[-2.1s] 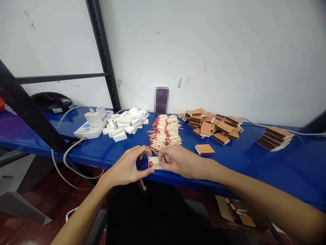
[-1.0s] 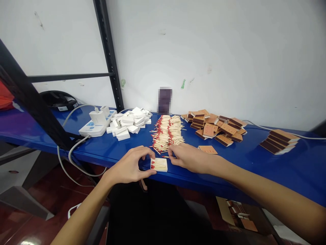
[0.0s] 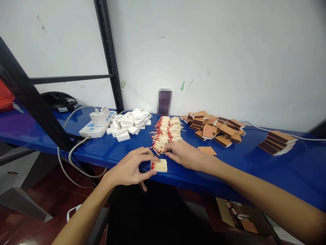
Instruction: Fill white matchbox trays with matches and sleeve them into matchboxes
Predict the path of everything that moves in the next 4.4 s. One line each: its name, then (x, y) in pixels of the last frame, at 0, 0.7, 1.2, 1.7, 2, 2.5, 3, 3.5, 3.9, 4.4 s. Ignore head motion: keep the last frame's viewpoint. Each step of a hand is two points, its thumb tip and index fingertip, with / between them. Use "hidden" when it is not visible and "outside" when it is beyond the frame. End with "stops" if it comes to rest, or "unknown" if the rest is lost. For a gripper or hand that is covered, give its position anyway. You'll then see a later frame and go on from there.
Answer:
left hand: (157, 172)/(161, 163) (154, 173)/(152, 164) (154, 173)/(155, 162) (151, 170)/(149, 162) (151, 174)/(150, 165) stops
right hand: (166, 154)/(166, 156) (166, 153)/(166, 155) (172, 158)/(174, 159) (167, 161)/(164, 164) (165, 152)/(165, 155) (162, 148)/(164, 154) (168, 153)/(169, 157) (157, 156)/(157, 157) (161, 154)/(162, 156) (173, 155)/(173, 153)

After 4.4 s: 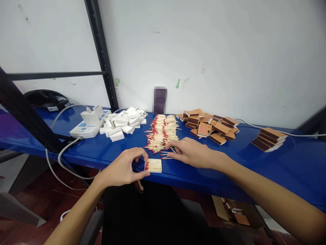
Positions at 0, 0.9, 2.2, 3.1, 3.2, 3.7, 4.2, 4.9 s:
left hand: (149, 172)/(145, 164) (152, 168)/(147, 159) (155, 170)/(158, 160) stops
right hand: (167, 155)/(168, 152) (173, 163)/(174, 163) (175, 151)/(176, 152) (177, 154)/(176, 151) (176, 153)/(172, 149) (175, 150)/(169, 143) (180, 146)/(173, 144) (175, 144)/(173, 147)

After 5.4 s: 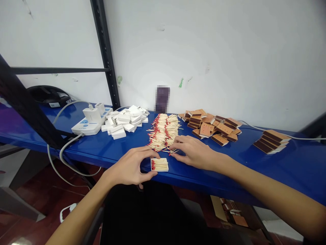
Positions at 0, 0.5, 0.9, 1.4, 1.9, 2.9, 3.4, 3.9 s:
small bunch of red-tipped matches: hidden (172, 155) (172, 152) (159, 159) hidden hidden hidden hidden
small bunch of red-tipped matches: hidden hidden hidden hidden (173, 153) (173, 155) (161, 161) hidden
left hand: (155, 172)/(160, 161) (155, 172)/(160, 161) (157, 170)/(160, 152) (159, 171)/(161, 155) (159, 170)/(162, 160) (158, 169)/(163, 157) (159, 170)/(163, 154) (159, 170)/(159, 162)
right hand: (172, 154)/(171, 152) (178, 153)/(175, 155) (176, 155)/(177, 156) (165, 161)/(163, 162) (174, 154)/(173, 158) (178, 156)/(181, 159) (165, 161)/(168, 163) (173, 153)/(175, 157)

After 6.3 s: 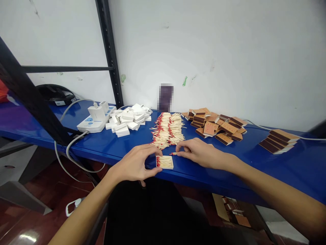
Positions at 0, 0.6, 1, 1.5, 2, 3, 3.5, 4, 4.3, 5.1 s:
small bunch of red-tipped matches: (174, 154) (174, 152) (164, 158) hidden hidden hidden hidden hidden hidden hidden
red-tipped match: hidden hidden hidden (180, 166) (177, 165) (168, 157) hidden hidden hidden hidden
left hand: (161, 168)/(161, 159) (161, 168)/(161, 158) (161, 168)/(162, 155) (161, 166)/(163, 159) (162, 164)/(162, 157) (161, 169)/(164, 151) (161, 167)/(164, 151) (162, 167)/(160, 162) (161, 167)/(160, 160) (162, 167)/(162, 160)
right hand: (176, 152)/(178, 155) (178, 153)/(182, 156) (170, 160)/(173, 163) (177, 156)/(181, 159) (181, 164)/(184, 168) (175, 160)/(177, 161) (167, 160)/(167, 161) (168, 162)/(170, 161) (172, 160)/(171, 160) (170, 160)/(170, 162)

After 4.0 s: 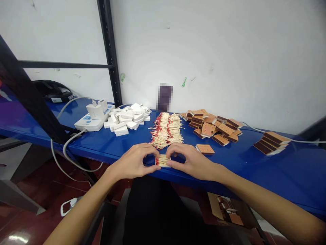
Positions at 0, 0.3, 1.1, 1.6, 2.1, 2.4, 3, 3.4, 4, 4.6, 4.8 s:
orange matchbox sleeve: (205, 149) (205, 149) (205, 149) (205, 149) (205, 149) (205, 149) (205, 149) (205, 149) (205, 149) (205, 149) (197, 157)
red-tipped match: hidden hidden hidden hidden hidden hidden (171, 144) (171, 155) hidden hidden hidden
left hand: (161, 167)/(159, 162) (160, 167)/(158, 160) (160, 167)/(160, 159) (160, 167)/(161, 157) (160, 167)/(159, 161) (161, 165)/(160, 160) (161, 166)/(160, 160) (160, 167)/(161, 153) (161, 166)/(159, 157) (161, 164)/(158, 159) (162, 162)/(161, 159)
right hand: (166, 161)/(168, 161) (170, 160)/(169, 160) (168, 159)/(168, 162) (164, 158)/(164, 160) (165, 160)/(164, 161) (172, 149)/(170, 147) (173, 145)/(177, 149) (177, 157)/(178, 160) (168, 161)/(171, 164) (204, 155)/(197, 146) (194, 162)/(189, 154)

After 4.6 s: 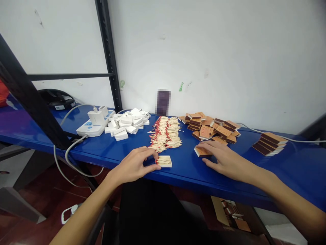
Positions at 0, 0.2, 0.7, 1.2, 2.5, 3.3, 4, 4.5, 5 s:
orange matchbox sleeve: (203, 151) (195, 160) (182, 165) (176, 164) (253, 152) (257, 149) stops
left hand: (161, 167)/(157, 163) (161, 165)/(161, 162) (161, 169)/(156, 165) (161, 170)/(159, 162) (157, 169)/(154, 157) (156, 166)/(156, 151) (146, 147)/(144, 140) (123, 138)/(123, 130) (123, 137)/(123, 136)
right hand: (203, 158)/(196, 149) (193, 165)/(188, 157) (179, 171)/(177, 164) (171, 173)/(169, 163) (251, 155)/(250, 153) (266, 130)/(268, 120) (266, 128)/(263, 123) (222, 145)/(217, 144) (179, 147)/(174, 142)

